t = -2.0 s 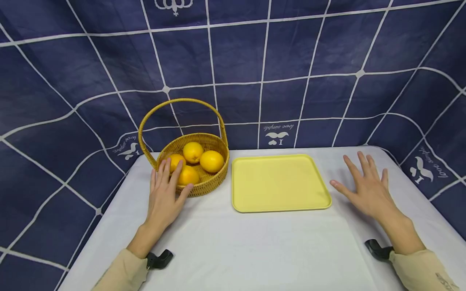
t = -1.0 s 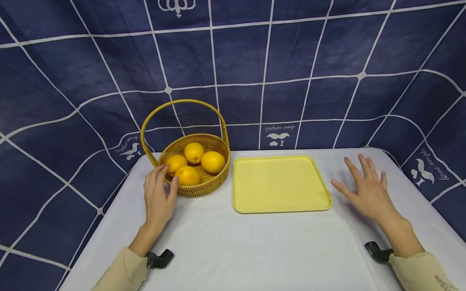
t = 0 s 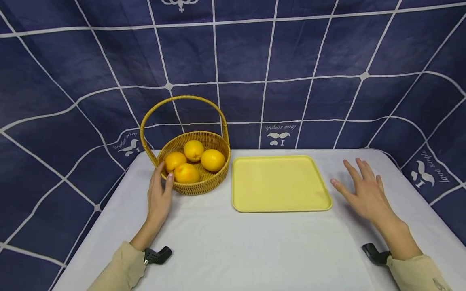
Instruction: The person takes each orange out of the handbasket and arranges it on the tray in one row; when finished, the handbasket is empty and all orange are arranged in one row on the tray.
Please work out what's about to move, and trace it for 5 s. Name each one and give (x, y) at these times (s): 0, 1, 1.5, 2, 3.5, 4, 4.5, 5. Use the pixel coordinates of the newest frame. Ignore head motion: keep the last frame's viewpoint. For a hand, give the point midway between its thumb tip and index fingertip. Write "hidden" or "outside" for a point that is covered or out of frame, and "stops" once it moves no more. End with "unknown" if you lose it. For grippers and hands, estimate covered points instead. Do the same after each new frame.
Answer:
orange: (186, 175) (186, 175) (186, 175) (186, 175) (192, 163) (226, 153) (242, 158) (242, 162)

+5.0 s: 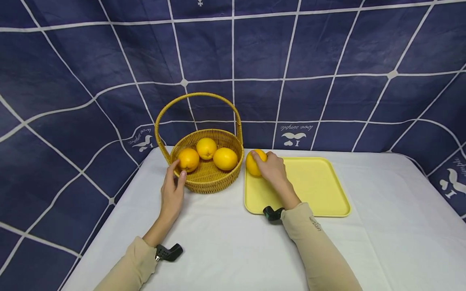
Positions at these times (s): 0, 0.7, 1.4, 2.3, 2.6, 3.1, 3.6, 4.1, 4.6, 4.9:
orange: (225, 158) (225, 158) (225, 158) (223, 158) (223, 158) (221, 156) (236, 146) (269, 146) (276, 159) (276, 160)
right hand: (256, 157) (256, 151) (245, 146) (219, 149) (214, 151) (212, 156) (229, 142) (265, 140) (274, 151) (274, 151)

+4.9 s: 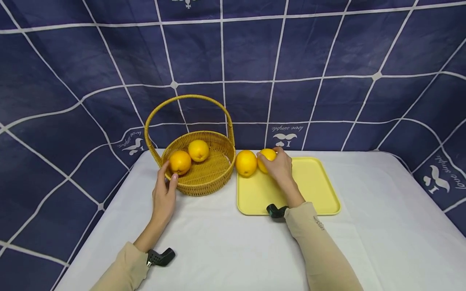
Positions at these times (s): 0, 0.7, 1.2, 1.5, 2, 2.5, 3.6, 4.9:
darker orange: (180, 162) (180, 162) (180, 162) (180, 162) (180, 162) (180, 162) (179, 161) (193, 157)
right hand: (265, 152) (262, 142) (257, 141) (256, 141) (251, 144) (239, 148) (178, 152) (185, 156)

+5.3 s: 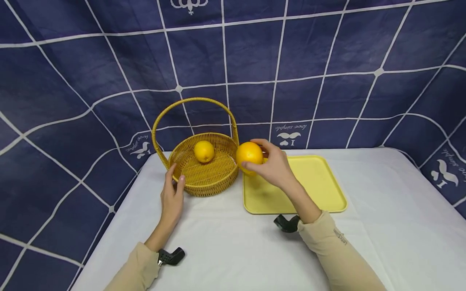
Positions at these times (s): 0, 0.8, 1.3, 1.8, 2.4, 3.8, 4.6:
darker orange: (249, 156) (297, 152) (295, 158) stops
right hand: (243, 151) (295, 148) (294, 149) (295, 139) (270, 142) (219, 151) (196, 141)

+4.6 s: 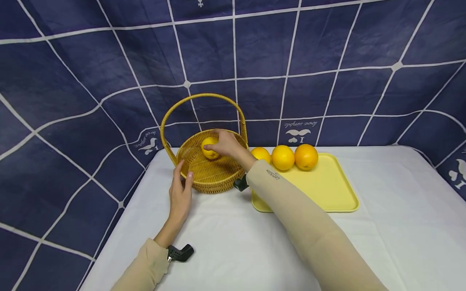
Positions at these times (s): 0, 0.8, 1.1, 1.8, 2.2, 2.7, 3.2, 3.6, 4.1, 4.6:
orange: (211, 148) (209, 149) (211, 153) (227, 147) (254, 155) (297, 155) (332, 149) (330, 157) stops
right hand: (204, 138) (200, 146) (201, 150) (218, 145) (248, 151) (294, 150) (329, 144) (327, 153) (331, 150) (342, 154)

